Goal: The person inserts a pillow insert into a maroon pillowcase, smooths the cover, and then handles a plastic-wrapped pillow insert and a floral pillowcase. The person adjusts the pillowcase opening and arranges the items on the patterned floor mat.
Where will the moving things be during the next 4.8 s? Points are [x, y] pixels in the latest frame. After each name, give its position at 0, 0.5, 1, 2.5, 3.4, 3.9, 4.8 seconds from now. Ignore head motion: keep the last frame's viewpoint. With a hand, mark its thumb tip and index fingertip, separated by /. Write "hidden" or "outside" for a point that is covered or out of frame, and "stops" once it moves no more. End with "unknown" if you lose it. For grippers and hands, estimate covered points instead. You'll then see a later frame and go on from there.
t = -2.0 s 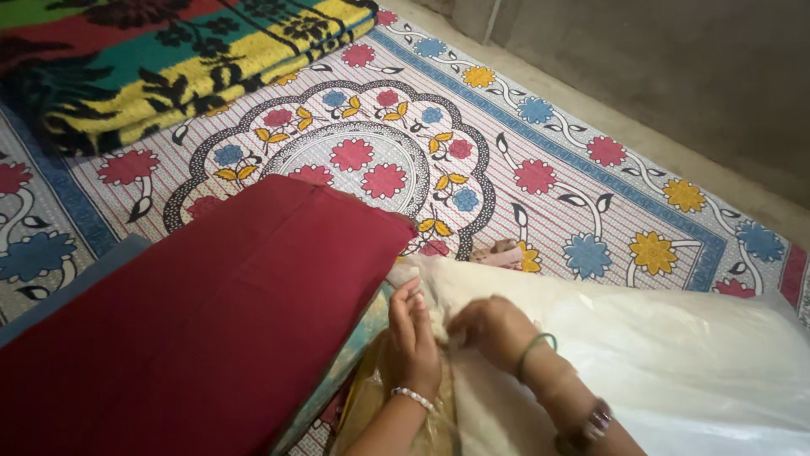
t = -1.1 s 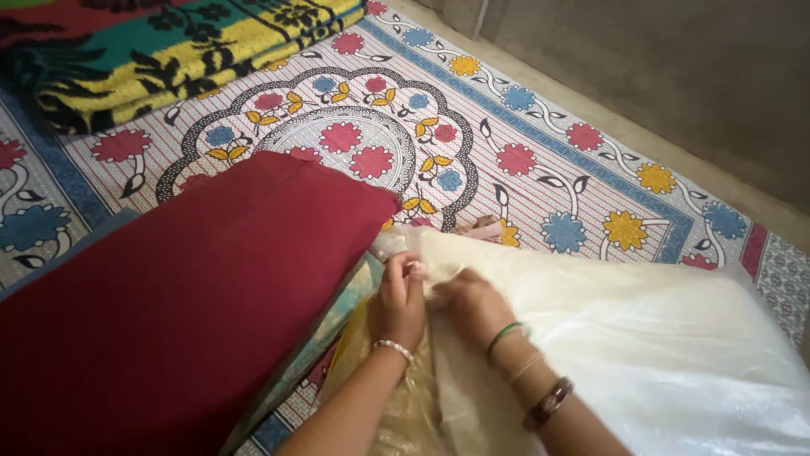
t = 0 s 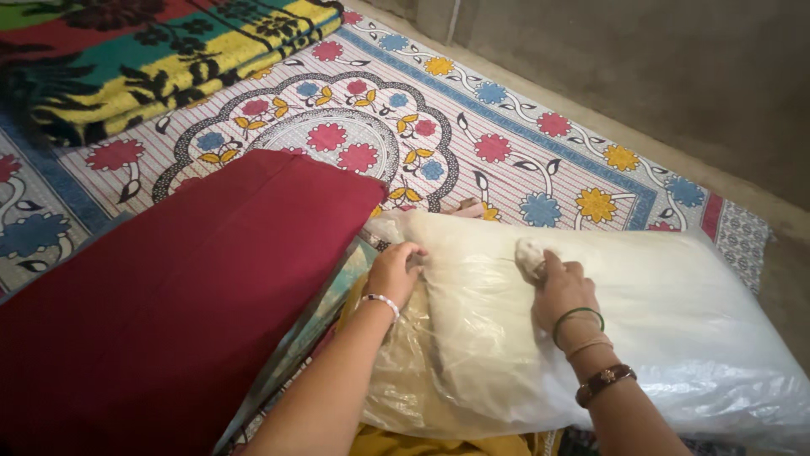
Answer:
plastic-wrapped white pillow: [582, 323] [586, 325] [595, 323] [608, 301] [611, 298] [607, 295] [585, 290]
small off-white wiping rag: [532, 260] [454, 288] [481, 281] [472, 295] [486, 302] [601, 300] [572, 278]
left hand: [422, 268]/[422, 253] [418, 265]/[422, 253] [443, 281]/[433, 263] [457, 276]/[482, 283] [449, 262]/[475, 275] [480, 279]/[471, 289] [455, 267]/[455, 262]
right hand: [538, 284]/[540, 254] [463, 322]/[455, 307] [477, 336]/[464, 298] [485, 276]/[480, 259] [501, 342]/[482, 319] [579, 315]/[573, 304] [562, 305]/[558, 281]

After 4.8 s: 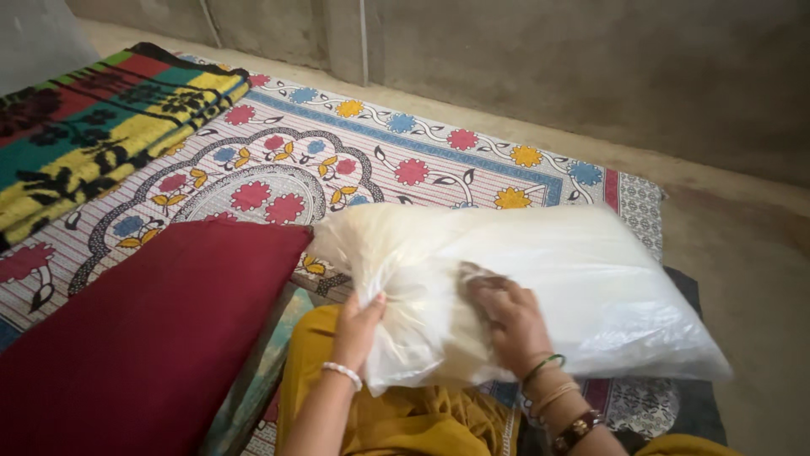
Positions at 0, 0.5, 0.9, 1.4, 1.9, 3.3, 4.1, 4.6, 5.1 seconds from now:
plastic-wrapped white pillow: [506, 291] [430, 259] [441, 242] [547, 45] [605, 260] [563, 284] stops
pink floral pillowcase: [388, 236] [388, 236] [388, 236] [388, 236] [388, 236] [446, 287] [441, 317] [445, 315] [448, 298]
small off-white wiping rag: [478, 285] [583, 304] [649, 361] [649, 361] hidden hidden hidden hidden hidden
left hand: [383, 298]/[385, 293] [294, 237]/[299, 228] [308, 233]/[291, 217] [528, 45]/[553, 35] [637, 345]/[663, 347] [441, 224]/[442, 220] [454, 262]/[451, 275] [436, 207]/[453, 202] [378, 191]/[377, 185]
right hand: [483, 311]/[475, 289] [583, 326]/[611, 299] [516, 309]/[527, 291] [520, 202]/[499, 194] [521, 289]/[502, 278] [510, 272]/[501, 255] [482, 315]/[455, 279] [519, 270]/[517, 213] [508, 222]/[500, 220]

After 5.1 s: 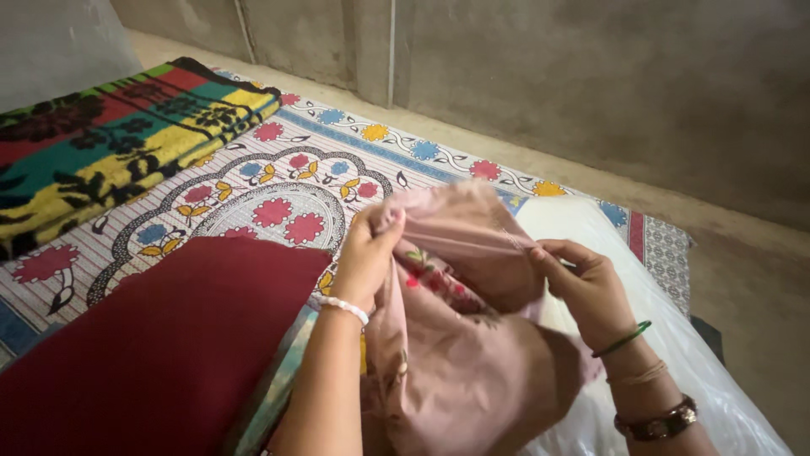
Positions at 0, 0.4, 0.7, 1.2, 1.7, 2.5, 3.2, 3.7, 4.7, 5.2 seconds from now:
plastic-wrapped white pillow: [639, 336] [639, 336] [639, 336] [639, 336] [639, 336] [539, 200] [546, 344] [533, 359] [546, 363] [542, 350]
pink floral pillowcase: [468, 329] [443, 296] [446, 293] [393, 183] [423, 220] [428, 236] [402, 230] [398, 236] [403, 247] [393, 250]
left hand: [407, 217]/[405, 210] [386, 189]/[387, 171] [380, 231]/[376, 222] [314, 87]/[313, 82] [379, 269]/[389, 257] [386, 287]/[394, 283] [389, 272]/[388, 264] [369, 285]/[378, 279] [359, 300]/[373, 270] [438, 313]/[455, 264]
right hand: [535, 257]/[526, 254] [480, 350]/[465, 349] [510, 228]/[497, 236] [478, 90]/[473, 89] [537, 218]/[537, 190] [592, 281]/[580, 258] [617, 424]/[611, 417] [580, 332]/[594, 311] [436, 375]/[410, 356] [462, 344]/[435, 325]

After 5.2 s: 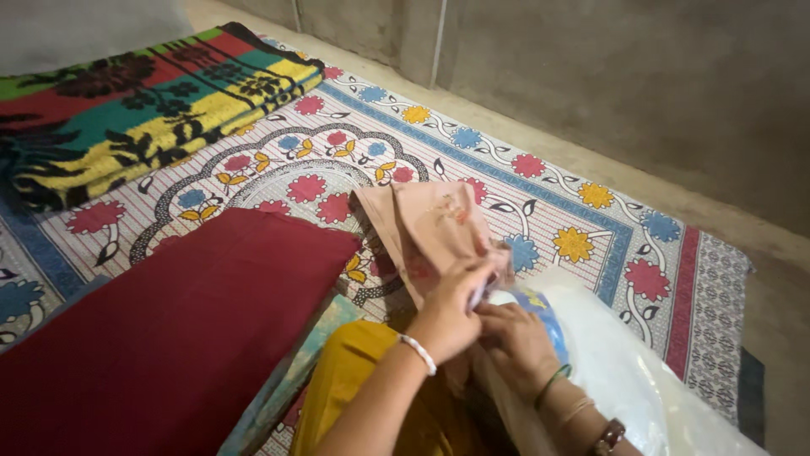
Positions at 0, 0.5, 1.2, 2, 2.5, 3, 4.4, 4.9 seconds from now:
plastic-wrapped white pillow: [607, 380] [608, 388] [589, 399] [610, 397] [613, 401] [624, 412] [684, 429] [662, 425]
pink floral pillowcase: [433, 243] [427, 293] [423, 302] [421, 279] [422, 297] [423, 298] [435, 280] [449, 298]
left hand: [472, 312]/[495, 264] [502, 344]/[502, 314] [500, 289]/[471, 300] [459, 253]/[460, 241] [463, 248]/[458, 246] [491, 255]/[497, 254] [570, 287]/[566, 287] [574, 300]/[610, 272]
right hand: [493, 346]/[468, 324] [450, 378]/[440, 350] [560, 328]/[602, 303] [585, 328]/[579, 312] [601, 330]/[579, 316] [603, 335]/[568, 322] [519, 344]/[519, 330] [586, 334]/[583, 292]

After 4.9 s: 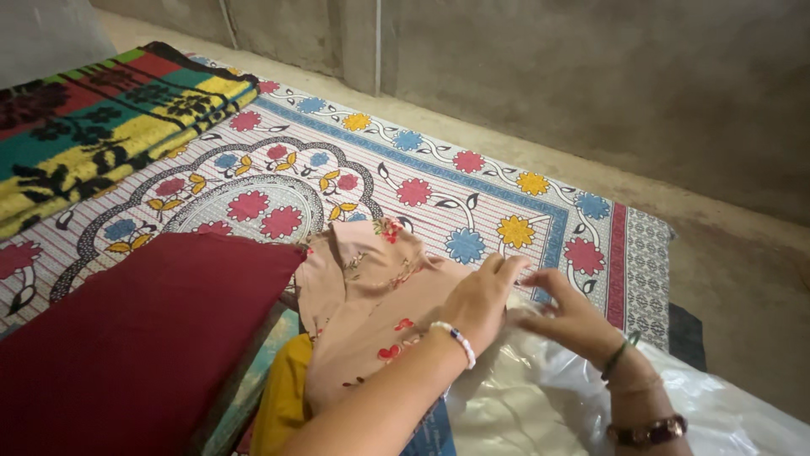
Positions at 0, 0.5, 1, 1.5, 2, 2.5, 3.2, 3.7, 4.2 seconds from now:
plastic-wrapped white pillow: [589, 399] [584, 395] [582, 397] [604, 390] [612, 391] [639, 387] [630, 402] [623, 403] [614, 406]
pink floral pillowcase: [380, 304] [425, 277] [441, 280] [440, 273] [446, 270] [446, 269] [431, 286] [431, 281] [433, 297]
left hand: [499, 291]/[526, 260] [529, 305]/[548, 293] [465, 363]/[430, 343] [426, 335]/[428, 333] [454, 325]/[455, 318] [530, 369]/[527, 373] [513, 363]/[504, 359] [506, 342]/[500, 340] [517, 397]/[500, 359]
right hand: [516, 322]/[513, 282] [561, 271]/[564, 261] [584, 310]/[622, 312] [459, 358]/[466, 324] [499, 384]/[485, 322] [511, 353]/[508, 305] [512, 386]/[529, 315] [543, 386]/[523, 327] [566, 317]/[598, 287]

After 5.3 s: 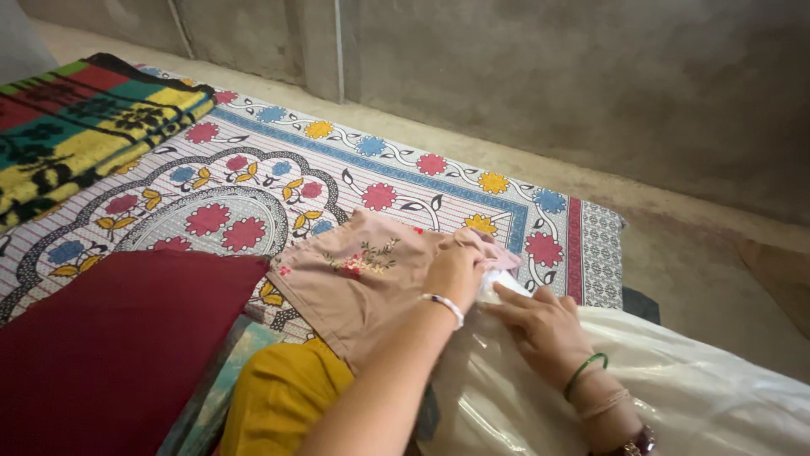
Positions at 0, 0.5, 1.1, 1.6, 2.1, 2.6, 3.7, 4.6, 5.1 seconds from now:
plastic-wrapped white pillow: [595, 393] [619, 389] [587, 385] [604, 391] [623, 390] [581, 371] [564, 377] [563, 384] [553, 391]
pink floral pillowcase: [380, 285] [448, 290] [497, 282] [474, 283] [466, 266] [419, 270] [396, 292] [429, 266] [432, 292]
left hand: [488, 260]/[489, 260] [573, 330]/[574, 321] [465, 332]/[457, 324] [460, 303]/[453, 305] [523, 282]/[518, 285] [485, 282]/[485, 285] [493, 255]/[487, 252] [571, 266]/[564, 272] [546, 290]/[523, 274]
right hand: [510, 328]/[483, 307] [521, 328]/[513, 318] [592, 302]/[597, 300] [481, 393]/[496, 322] [562, 285]/[561, 269] [469, 315]/[473, 303] [528, 316]/[536, 306] [532, 324]/[523, 304] [556, 323]/[546, 300]

